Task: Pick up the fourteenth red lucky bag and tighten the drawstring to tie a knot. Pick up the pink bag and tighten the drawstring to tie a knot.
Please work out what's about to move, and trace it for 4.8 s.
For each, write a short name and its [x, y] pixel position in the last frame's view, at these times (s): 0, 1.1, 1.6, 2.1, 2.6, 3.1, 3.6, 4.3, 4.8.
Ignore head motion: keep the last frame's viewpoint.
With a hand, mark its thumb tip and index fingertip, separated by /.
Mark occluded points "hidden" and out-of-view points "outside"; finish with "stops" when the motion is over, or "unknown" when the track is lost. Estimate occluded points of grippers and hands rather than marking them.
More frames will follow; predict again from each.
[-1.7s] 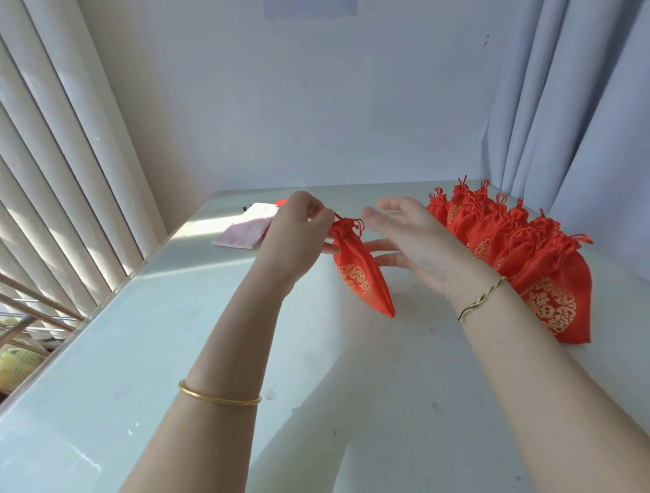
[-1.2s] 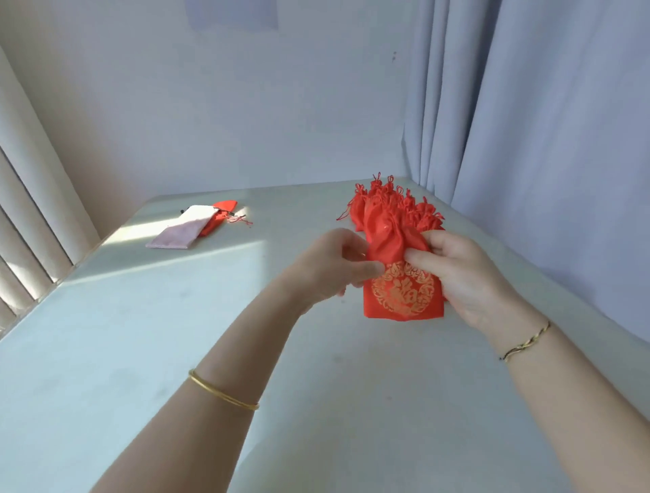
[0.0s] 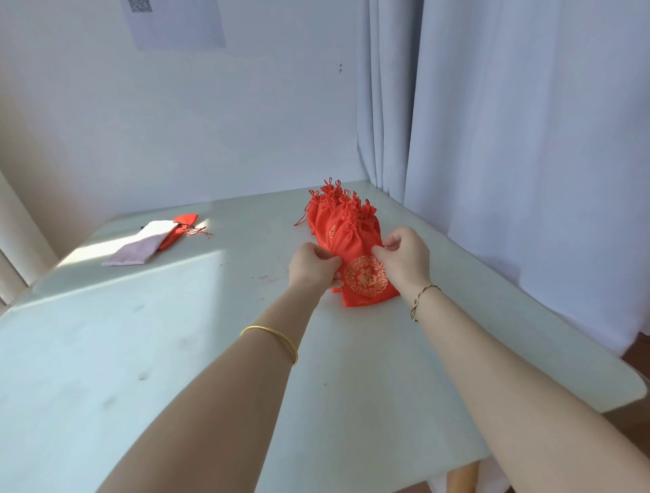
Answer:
pink pouch with black drawstring: [141, 244] [141, 244] [137, 241] [224, 325] [214, 315] [203, 289] [219, 280] [198, 269] [177, 276]
left hand: [335, 260]/[332, 259] [188, 264]/[192, 254] [145, 264]/[147, 258] [214, 300]/[221, 290] [176, 282]/[182, 285] [187, 234]/[189, 219] [164, 224]/[170, 231] [99, 198]/[109, 216] [193, 213]/[203, 216]
right hand: [376, 246]/[384, 243] [234, 258]/[235, 252] [229, 261]/[225, 256] [234, 269]/[235, 261] [238, 272]/[230, 258] [225, 232]/[217, 230] [244, 223]/[235, 216] [267, 219]/[266, 207] [224, 177]/[221, 169]

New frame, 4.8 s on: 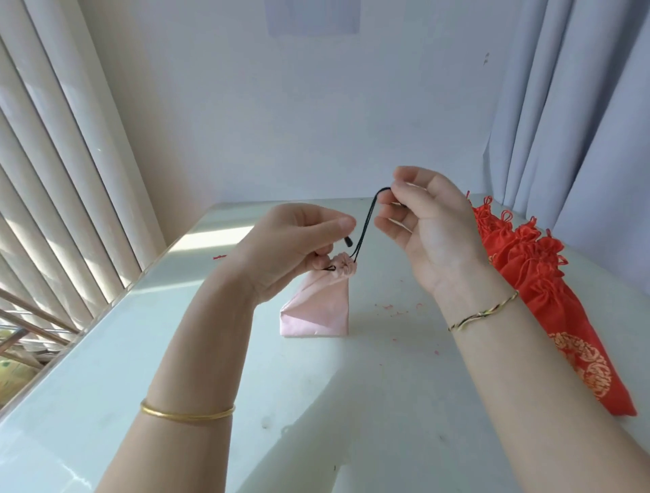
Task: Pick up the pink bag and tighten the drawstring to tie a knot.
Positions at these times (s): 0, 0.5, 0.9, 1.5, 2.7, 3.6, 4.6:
pink pouch with black drawstring: [320, 303] [335, 289] [332, 285] [346, 290] [331, 254] [370, 304] [341, 271]
left hand: [351, 226]/[356, 230] [339, 208]/[347, 224] [332, 214]/[332, 218] [340, 217]/[351, 203] [312, 180]/[315, 188] [367, 239]/[359, 256] [329, 222]/[331, 231]
right hand: [392, 183]/[395, 172] [342, 232]/[330, 233] [355, 210]/[354, 220] [343, 222]/[338, 234] [406, 223]/[404, 225] [364, 180]/[363, 186] [359, 222]/[357, 229]

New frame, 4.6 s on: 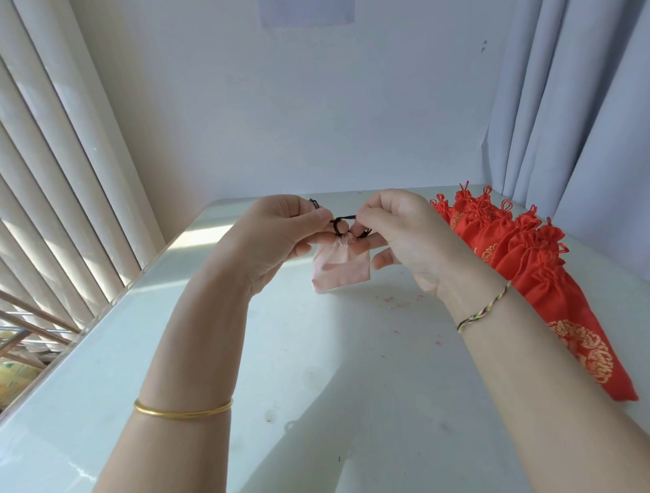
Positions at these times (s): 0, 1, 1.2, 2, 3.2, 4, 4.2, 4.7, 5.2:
pink pouch with black drawstring: [341, 264] [354, 273] [352, 269] [352, 288] [368, 290] [574, 347] [561, 328] [561, 345] [553, 391]
left hand: [328, 216]/[330, 224] [317, 220]/[326, 203] [320, 214]/[330, 195] [328, 215]/[339, 202] [366, 244]/[374, 236] [543, 300]/[526, 279] [546, 288]/[519, 255] [532, 303]/[507, 266] [525, 304]/[493, 279]
right hand: [359, 215]/[357, 222] [332, 222]/[327, 216] [339, 217]/[335, 224] [342, 218]/[341, 223] [390, 212]/[383, 212] [576, 312]/[592, 326] [582, 302]/[593, 312] [614, 303]/[627, 286] [583, 294]/[585, 273]

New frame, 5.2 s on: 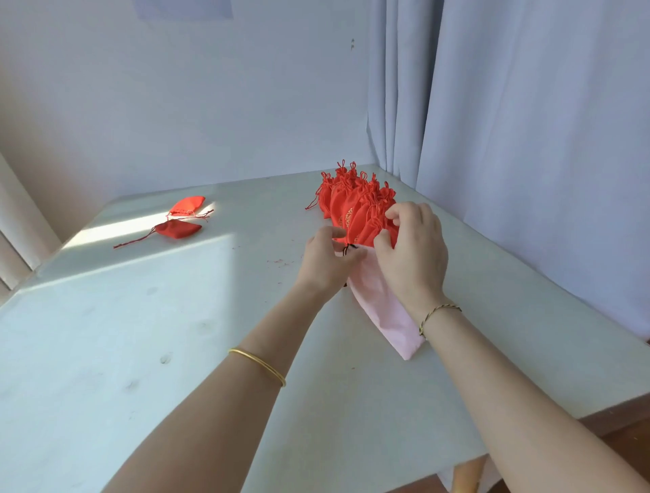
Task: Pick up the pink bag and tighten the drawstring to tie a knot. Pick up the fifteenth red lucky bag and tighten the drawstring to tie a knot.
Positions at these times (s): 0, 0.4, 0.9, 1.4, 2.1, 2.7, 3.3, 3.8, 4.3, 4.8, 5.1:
pink pouch with black drawstring: [386, 303] [392, 313] [378, 277] [360, 246] [365, 252] [373, 249] stops
small plain red drawstring pouch: [178, 230] [178, 230] [178, 230] [178, 230] [178, 230] [178, 230] [194, 231] [259, 296] [250, 279] [232, 254] [235, 251]
left hand: [361, 244]/[345, 231] [355, 275]/[351, 260] [344, 253]/[332, 253] [331, 241]/[314, 243] [340, 262]/[321, 250] [185, 247]/[183, 233] [189, 246]/[201, 249] [222, 278]/[234, 256] [224, 246]/[233, 246] [200, 228]/[205, 233] [195, 217]/[192, 235]
right hand: [388, 229]/[389, 215] [397, 243]/[401, 242] [387, 283]/[405, 260] [371, 251]/[381, 231] [382, 257]/[392, 240] [247, 235]/[247, 231] [240, 241]/[236, 232] [273, 260]/[247, 253] [261, 252]/[239, 246] [255, 236]/[255, 236] [263, 222]/[262, 225]

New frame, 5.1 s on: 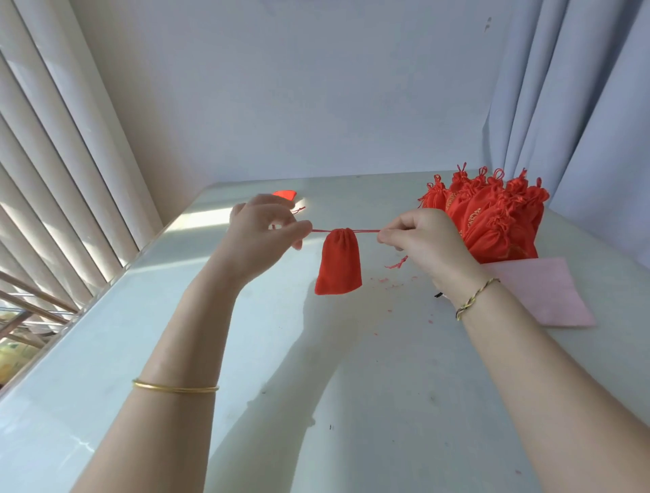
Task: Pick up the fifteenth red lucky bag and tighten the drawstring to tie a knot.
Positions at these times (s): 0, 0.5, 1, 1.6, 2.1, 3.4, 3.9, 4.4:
small plain red drawstring pouch: [339, 263] [319, 289] [332, 314] [343, 296] [330, 270] [335, 269] [341, 260] [345, 282]
left hand: [309, 223]/[305, 245] [326, 240]/[351, 234] [355, 245]/[364, 258] [342, 226]/[359, 232] [329, 229]/[333, 217] [336, 220]/[344, 203] [304, 213]/[314, 227] [321, 205]/[327, 224]
right hand: [379, 235]/[379, 239] [368, 244]/[368, 250] [374, 204]/[370, 205] [372, 216]/[371, 220] [379, 248]/[381, 242] [339, 227]/[337, 230] [378, 207]/[385, 231] [367, 213]/[375, 231]

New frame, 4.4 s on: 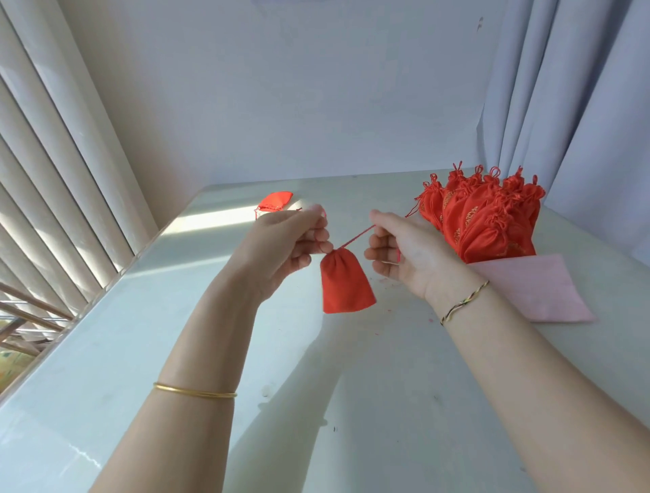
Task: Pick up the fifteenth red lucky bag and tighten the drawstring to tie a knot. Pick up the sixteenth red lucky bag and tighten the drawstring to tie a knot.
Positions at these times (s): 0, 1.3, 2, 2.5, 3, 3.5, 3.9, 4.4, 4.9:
small plain red drawstring pouch: [345, 283] [334, 288] [329, 270] [336, 277] [359, 264] [442, 287] [528, 303] [522, 298] [522, 298]
left hand: [320, 205]/[327, 225] [326, 230]/[330, 236] [320, 234]/[326, 226] [335, 234]/[339, 233] [310, 222]/[312, 234] [405, 240]/[411, 255] [441, 270]/[449, 278] [334, 246]/[341, 245] [258, 237]/[264, 222]
right hand: [366, 212]/[375, 230] [332, 242]/[331, 238] [339, 240]/[346, 244] [339, 233]/[354, 245] [367, 236]/[357, 220] [414, 263]/[421, 261] [511, 275]/[525, 272] [393, 249]/[390, 246] [351, 252]/[347, 243]

